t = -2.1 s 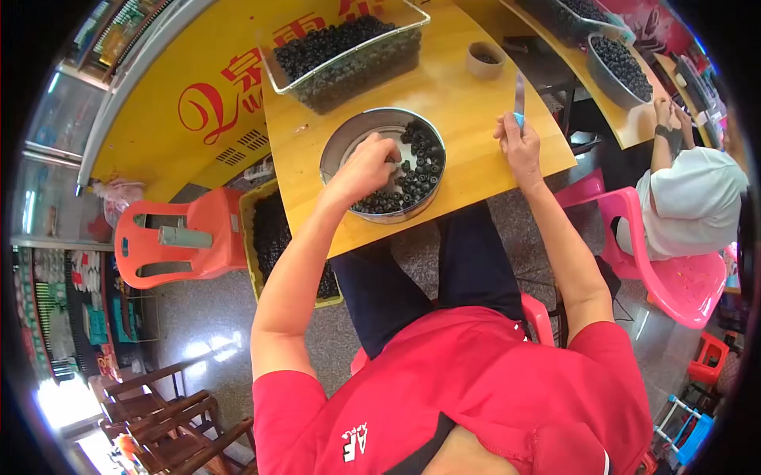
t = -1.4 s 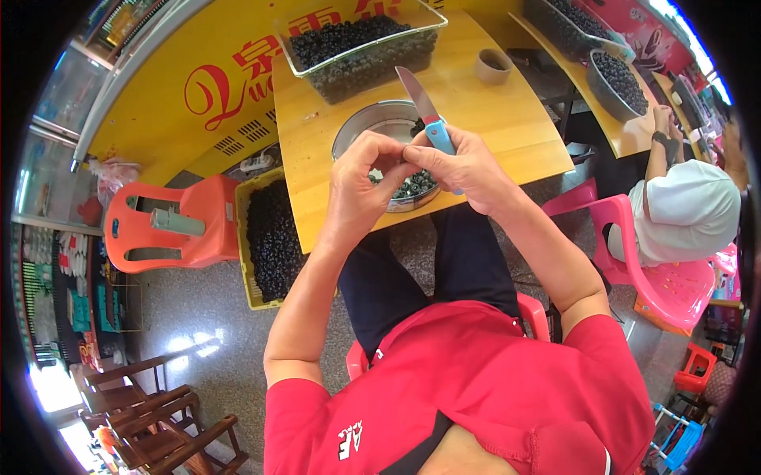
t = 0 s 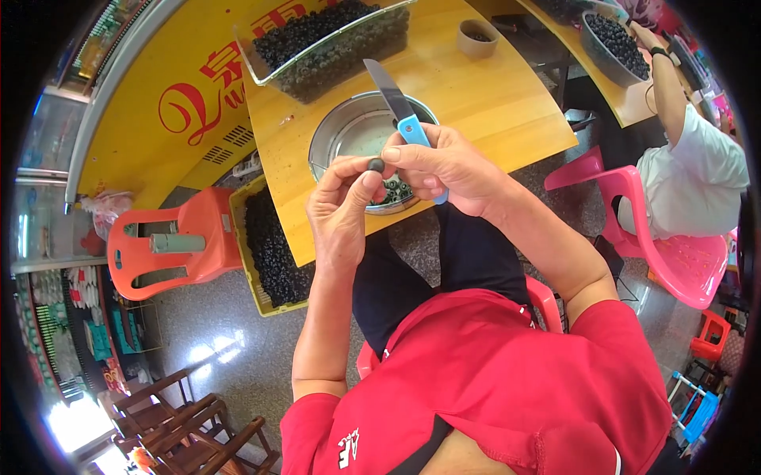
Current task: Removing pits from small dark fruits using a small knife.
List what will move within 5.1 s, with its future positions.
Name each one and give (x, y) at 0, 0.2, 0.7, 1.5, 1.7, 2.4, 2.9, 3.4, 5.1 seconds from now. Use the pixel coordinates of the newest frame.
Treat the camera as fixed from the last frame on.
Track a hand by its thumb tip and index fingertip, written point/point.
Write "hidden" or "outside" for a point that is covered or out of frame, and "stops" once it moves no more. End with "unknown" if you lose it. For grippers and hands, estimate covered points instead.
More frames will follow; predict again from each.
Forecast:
small knife with blue handle: (405, 116) (395, 135) (389, 162) (383, 145) (394, 140) (382, 184) (397, 150) (392, 146) (418, 113)
small dark fruit: (376, 165) (375, 160) (375, 160) (374, 175) (374, 179) (368, 178) (370, 190) (374, 193) hidden
left hand: (374, 175)/(376, 162) (375, 171)/(374, 160) (375, 171)/(372, 158) (378, 187)/(372, 170) (378, 192)/(371, 173) (367, 190)/(361, 175) (369, 201)/(368, 185) (373, 207)/(363, 194) (387, 161)/(386, 146)
right hand: (394, 151)/(391, 158) (395, 157)/(395, 154) (410, 169)/(410, 154) (384, 177)/(394, 180) (387, 167)/(387, 185) (410, 186)/(400, 170) (404, 162)/(408, 150) (378, 177)/(379, 183) (396, 142)/(395, 141)

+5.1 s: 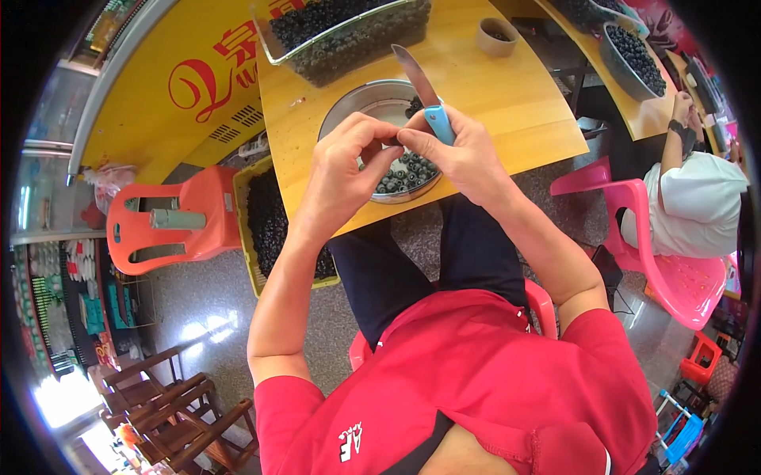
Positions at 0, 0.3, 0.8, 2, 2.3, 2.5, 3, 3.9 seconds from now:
small knife with blue handle: (432, 104) (421, 113) (421, 116) (402, 159) (403, 159) (402, 161) (404, 133) (398, 171)
small dark fruit: (394, 140) (388, 141) (387, 143) (386, 153) (386, 154) (383, 157) (377, 168) (379, 165)
left hand: (396, 150)/(396, 135) (390, 153)/(386, 137) (389, 157)/(381, 138) (384, 166)/(382, 151) (383, 166)/(381, 153) (380, 172)/(378, 159) (376, 179)/(374, 163) (378, 180)/(373, 164)
right hand: (408, 132)/(406, 130) (401, 136)/(397, 139) (402, 136)/(396, 142) (421, 165)/(418, 149) (426, 165)/(419, 149) (425, 161)/(419, 146) (389, 164)/(397, 172) (423, 172)/(418, 158)

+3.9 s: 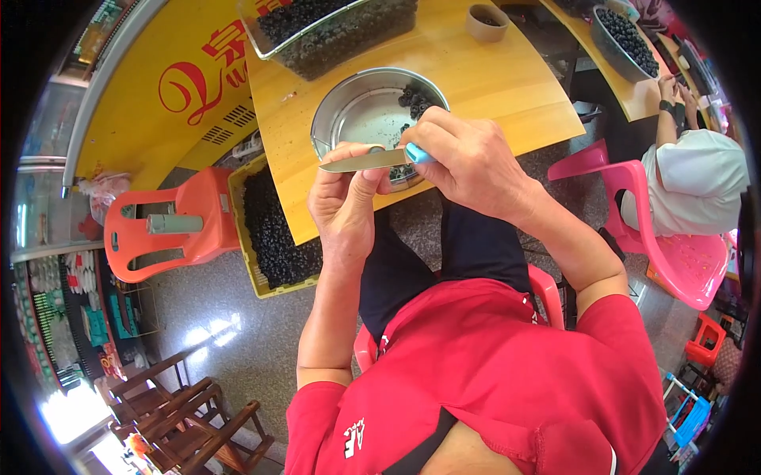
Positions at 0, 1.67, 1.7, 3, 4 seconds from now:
small knife with blue handle: (396, 157) (470, 90) (473, 91) (435, 89) (399, 138)
small dark fruit: hidden hidden hidden (395, 126) (379, 133)
left hand: (375, 167)/(370, 150) (263, 258)/(261, 258) (259, 257)/(256, 258) (400, 140)/(401, 117) (378, 145)/(378, 132)
right hand: (421, 156)/(416, 142) (463, 107)/(463, 121) (462, 108)/(462, 123) (408, 116)/(400, 112) (411, 143)/(411, 129)

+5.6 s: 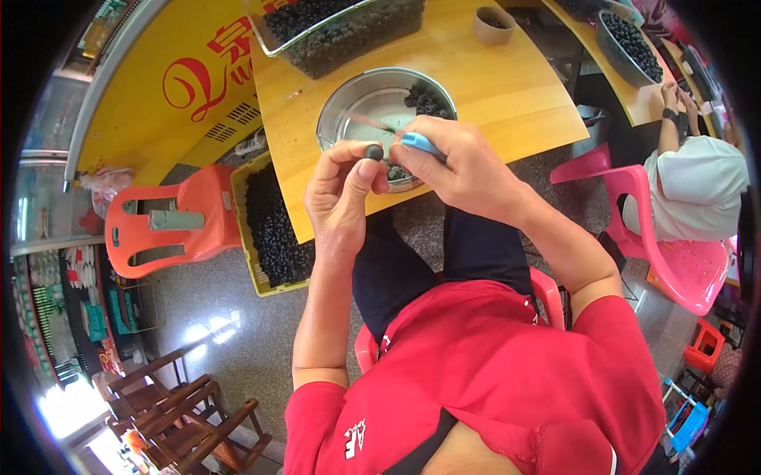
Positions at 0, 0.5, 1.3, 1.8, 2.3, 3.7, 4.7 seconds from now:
small knife with blue handle: (398, 133) (395, 151) (413, 118) (399, 126) (473, 90) (434, 103) (428, 99)
small dark fruit: (373, 152) (378, 148) (381, 154) (361, 165) hidden hidden hidden
left hand: (373, 163)/(374, 148) (377, 162)/(371, 147) (380, 167)/(379, 152) (353, 173)/(353, 159) (264, 238)/(261, 237) (392, 142)/(387, 128) (395, 148)/(393, 134)
right hand: (400, 153)/(405, 152) (417, 160)/(417, 146) (410, 140)/(418, 138) (397, 147)/(398, 159) (461, 103)/(456, 114) (412, 134)/(402, 135) (411, 129)/(413, 137)

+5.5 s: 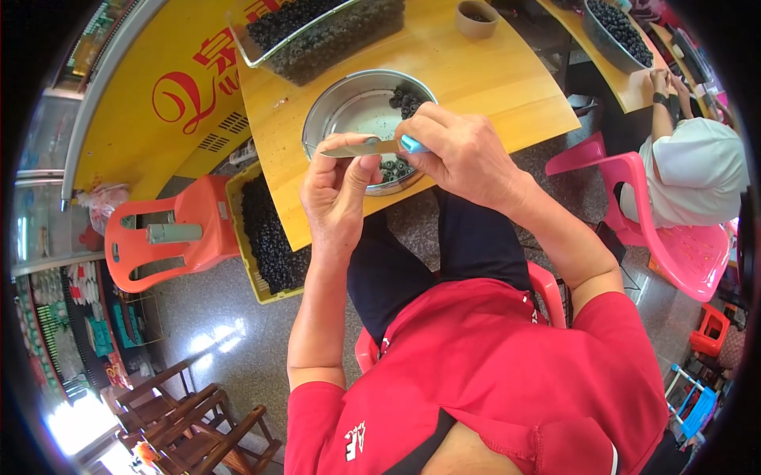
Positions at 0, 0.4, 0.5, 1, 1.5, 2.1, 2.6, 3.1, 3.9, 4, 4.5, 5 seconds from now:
small knife with blue handle: (390, 146) (415, 108) (405, 116) (403, 109) (452, 98) (473, 111) (443, 102) (438, 98) (413, 94) (414, 94) (410, 96) (422, 91)
small dark fruit: (372, 142) (366, 153) (370, 153) (302, 176) hidden hidden hidden hidden hidden hidden hidden hidden
small dark fruit: hidden hidden hidden hidden hidden hidden hidden (383, 118) (377, 139) (376, 137) (377, 141) (389, 135)
left hand: (371, 155)/(367, 139) (366, 165)/(360, 151) (371, 165)/(365, 150) (303, 189)/(290, 178) (252, 244)/(246, 245) (402, 142)/(397, 131) (392, 137)/(392, 126) (383, 127)/(384, 120) (376, 147)/(377, 131) (378, 148)/(377, 130) (379, 151)/(376, 139) (385, 146)/(381, 136)
right hand: (407, 149)/(410, 133) (404, 130)/(407, 141) (391, 144)/(395, 154) (395, 129)/(391, 145) (448, 114)/(442, 128) (464, 124)/(454, 141) (433, 118)/(426, 135) (424, 116)/(420, 128) (386, 129)/(383, 123) (386, 129)/(384, 122) (388, 132)/(387, 135) (400, 123)/(395, 128)

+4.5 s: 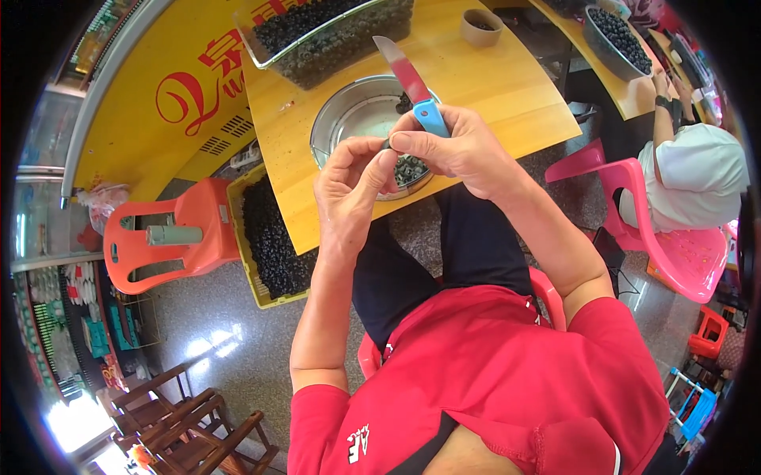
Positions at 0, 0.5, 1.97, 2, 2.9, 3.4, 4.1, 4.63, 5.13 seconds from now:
small knife with blue handle: (422, 101) (433, 97) (422, 120) (423, 117) (468, 84) (482, 99) (468, 109) (426, 98) (421, 103)
small dark fruit: (388, 145) (400, 139) (386, 148) (383, 148) (258, 207) hidden hidden hidden hidden
left hand: (390, 155)/(387, 143) (396, 150)/(391, 140) (385, 147)/(382, 133) (383, 150)/(379, 136) (264, 212)/(258, 209) (250, 211)/(240, 205) (389, 141)/(388, 130) (387, 142)/(380, 128) (394, 152)/(391, 137)
right hand: (400, 136)/(398, 139) (411, 127)/(406, 133) (430, 133)/(428, 118) (430, 131)/(430, 117) (452, 104)/(447, 120) (471, 113)/(465, 126) (457, 125)/(449, 138) (408, 125)/(401, 129) (408, 135)/(407, 143)

